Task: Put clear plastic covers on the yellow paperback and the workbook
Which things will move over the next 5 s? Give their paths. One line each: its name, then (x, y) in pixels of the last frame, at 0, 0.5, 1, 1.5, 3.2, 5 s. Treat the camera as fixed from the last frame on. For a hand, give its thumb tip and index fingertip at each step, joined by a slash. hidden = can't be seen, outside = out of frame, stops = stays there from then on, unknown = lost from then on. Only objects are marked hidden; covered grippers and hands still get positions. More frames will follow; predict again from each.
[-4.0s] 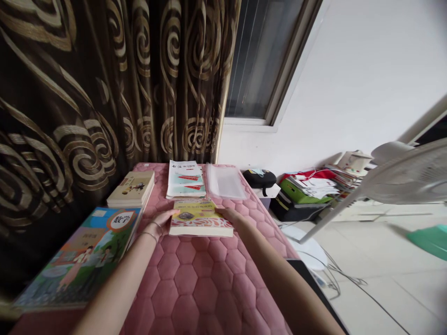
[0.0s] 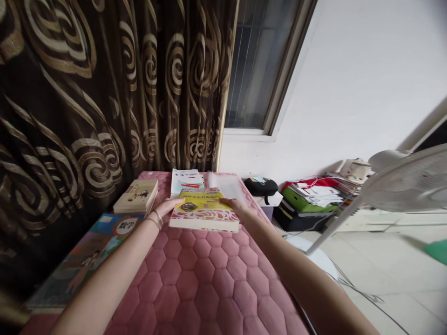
yellow paperback book: (203, 207) (189, 234) (113, 246) (93, 257) (105, 254) (100, 247)
left hand: (189, 198)/(189, 199) (177, 226)/(173, 226) (103, 234)/(102, 235) (83, 248)/(78, 253) (92, 252)/(90, 235) (180, 233)/(183, 233)

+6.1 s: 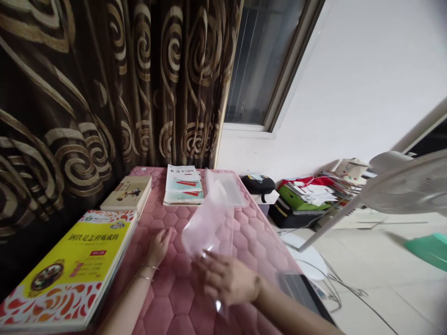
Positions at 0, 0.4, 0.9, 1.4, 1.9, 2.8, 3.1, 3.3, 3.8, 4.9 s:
clear plastic book cover: (211, 233) (197, 271) (200, 265) (199, 265) (193, 259) stops
left hand: (169, 229)/(173, 232) (176, 244)/(174, 234) (152, 245)/(157, 239) (162, 244)/(170, 237) (205, 264)/(206, 242) (200, 263)/(204, 245) (199, 264)/(203, 244) (199, 265)/(203, 245) (197, 265)/(202, 244) (200, 262)/(203, 245)
right hand: (205, 287)/(204, 282) outside (216, 277)/(211, 255) (214, 276)/(211, 254) unknown

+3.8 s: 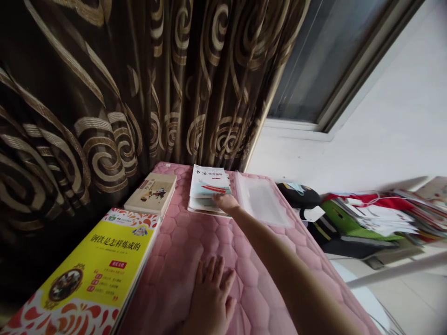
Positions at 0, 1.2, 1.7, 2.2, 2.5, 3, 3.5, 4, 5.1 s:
white and teal calligraphy workbook: hidden hidden (213, 199) (266, 272) (285, 291) (281, 288) (269, 282) (259, 277) (265, 288)
left hand: (227, 296)/(235, 270) (233, 297)/(236, 272) (231, 295)/(235, 272) (231, 292)/(238, 273) (222, 282)/(228, 269) (239, 305)/(235, 276) (237, 309)/(230, 277) (222, 297)/(219, 270) (222, 308)/(226, 285)

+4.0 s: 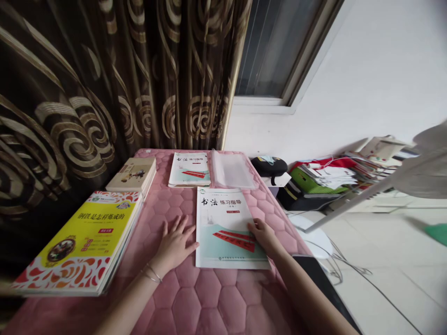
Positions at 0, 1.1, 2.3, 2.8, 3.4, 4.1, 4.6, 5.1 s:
left hand: (197, 242)/(196, 226) (197, 249)/(200, 235) (199, 252)/(202, 237) (198, 251)/(201, 230) (197, 250)/(201, 229) stops
right hand: (248, 223)/(246, 223) (252, 231)/(245, 225) (255, 230)/(253, 228) stops

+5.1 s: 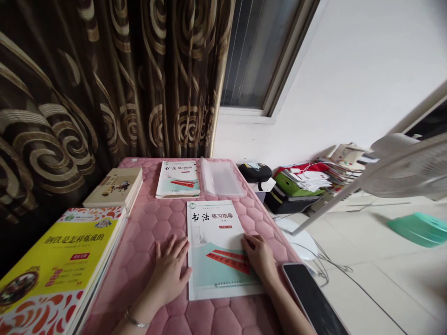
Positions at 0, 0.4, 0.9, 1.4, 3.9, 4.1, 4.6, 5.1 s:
white and teal calligraphy workbook: (221, 246) (221, 246) (221, 246) (222, 245) (201, 271) (200, 271) (197, 270) (195, 269)
right hand: (244, 238)/(241, 236) (244, 238)/(241, 236) (244, 238)/(242, 237) (241, 236)/(247, 243) (205, 299)/(190, 289) (203, 300)/(189, 288) (201, 313)/(190, 288) (203, 318)/(190, 289)

